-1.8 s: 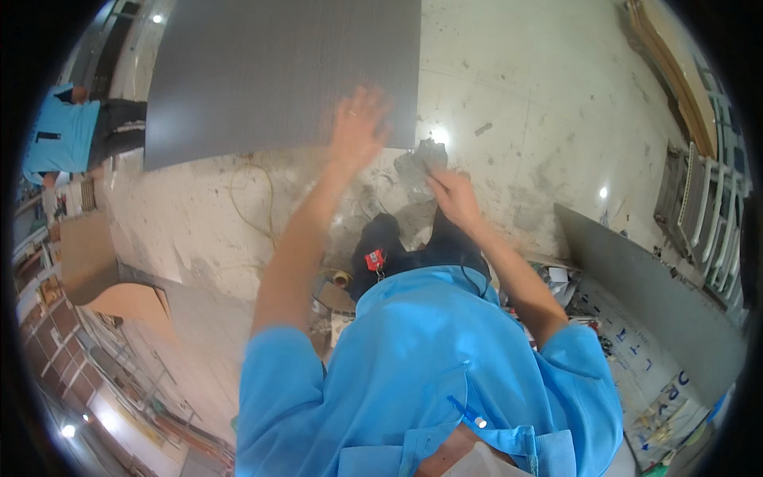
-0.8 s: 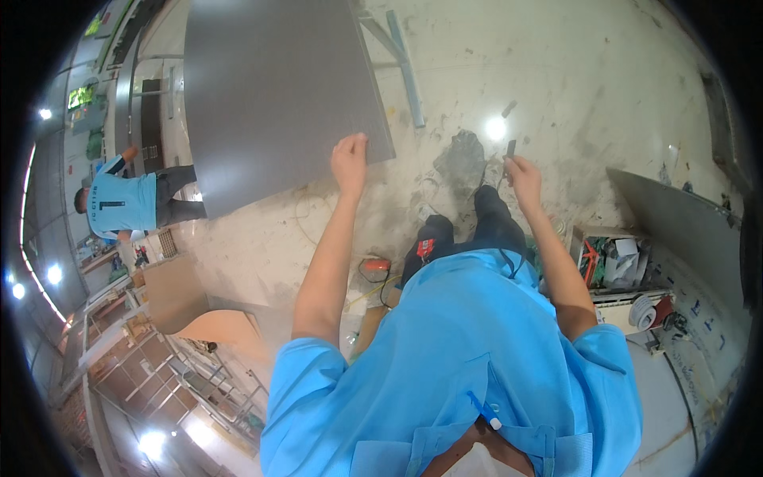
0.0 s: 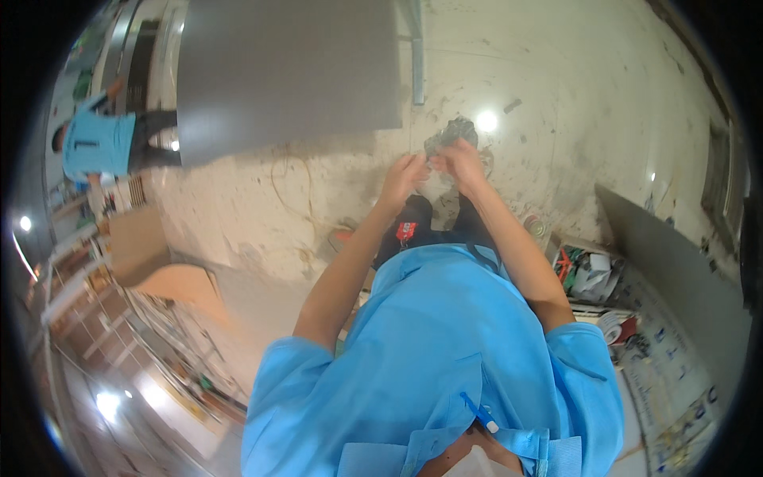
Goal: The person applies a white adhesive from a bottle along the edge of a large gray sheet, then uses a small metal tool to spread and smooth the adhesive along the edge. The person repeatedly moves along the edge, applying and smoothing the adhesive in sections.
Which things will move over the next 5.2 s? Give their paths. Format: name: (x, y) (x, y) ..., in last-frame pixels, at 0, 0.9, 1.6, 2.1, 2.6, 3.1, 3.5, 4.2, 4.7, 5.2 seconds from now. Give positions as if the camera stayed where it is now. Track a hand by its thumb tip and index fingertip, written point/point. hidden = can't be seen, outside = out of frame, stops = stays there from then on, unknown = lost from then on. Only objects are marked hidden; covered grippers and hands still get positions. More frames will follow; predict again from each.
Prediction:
small flat metal blade tool: (433, 159) (412, 133) (409, 135) (416, 132) (414, 129) (415, 135) (409, 134) (414, 137) (411, 130) (507, 102)
left hand: (417, 156)/(417, 157) (399, 133)/(406, 136) (391, 130)/(398, 132) (404, 134)/(413, 137) (404, 131)/(411, 132) (404, 136)/(412, 139) (399, 132)/(406, 135) (403, 136)/(411, 140) (400, 134)/(406, 134) (401, 123)/(395, 101)
right hand: (439, 145)/(444, 149) (419, 122)/(421, 128) (416, 119)/(416, 124) (418, 123)/(423, 129) (414, 119)/(418, 124) (420, 127)/(424, 133) (416, 124)/(417, 130) (417, 126)/(421, 132) (408, 117)/(411, 121) (520, 103)/(518, 113)

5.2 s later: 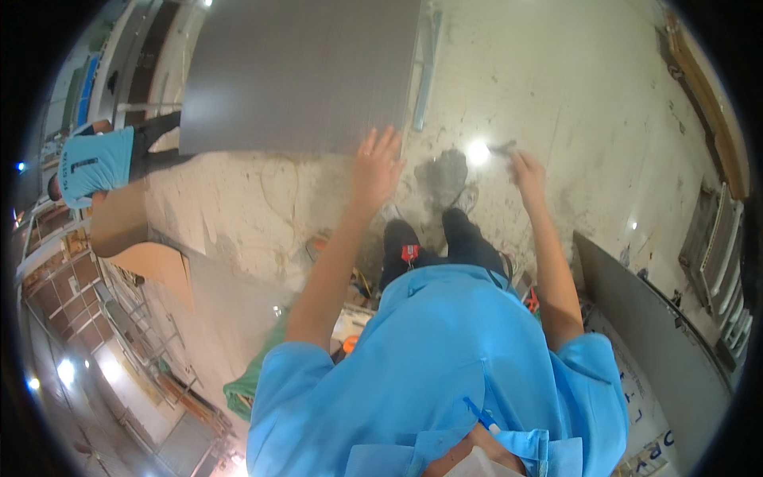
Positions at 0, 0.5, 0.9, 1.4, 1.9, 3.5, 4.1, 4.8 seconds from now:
small flat metal blade tool: (502, 150) (556, 188) (511, 103) (439, 20) (456, 41) (408, 30) (399, 84) (400, 140)
left hand: (398, 156)/(396, 133) (400, 95)/(401, 71) (432, 158)/(443, 144) (449, 111)/(436, 96) (464, 44)/(461, 48) (438, 263)/(436, 263) (436, 255)/(434, 253) (407, 223)/(400, 218)
right hand: (514, 154)/(510, 161) (566, 193)/(560, 187) (517, 118)/(512, 111) (458, 31)/(443, 20) (475, 47)/(469, 51) (418, 58)/(403, 46) (413, 103)/(397, 87) (415, 153)/(398, 143)

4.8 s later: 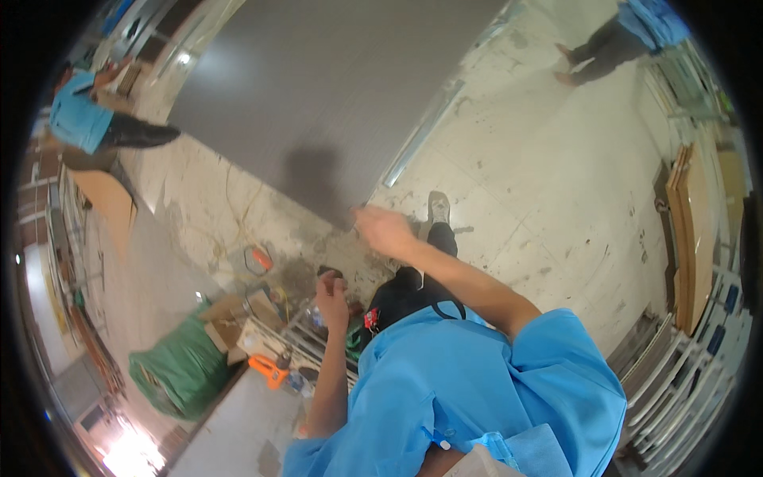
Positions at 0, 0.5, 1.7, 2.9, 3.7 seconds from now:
small flat metal blade tool: (361, 207) (490, 32) (475, 41) (423, 110) (430, 100)
left hand: (339, 281)/(334, 274) (353, 117)/(338, 98) (361, 101)/(341, 85) stops
right hand: (369, 225)/(358, 209) (491, 40)/(489, 36) (478, 57)/(469, 44) (436, 114)/(430, 96) (441, 112)/(434, 95)

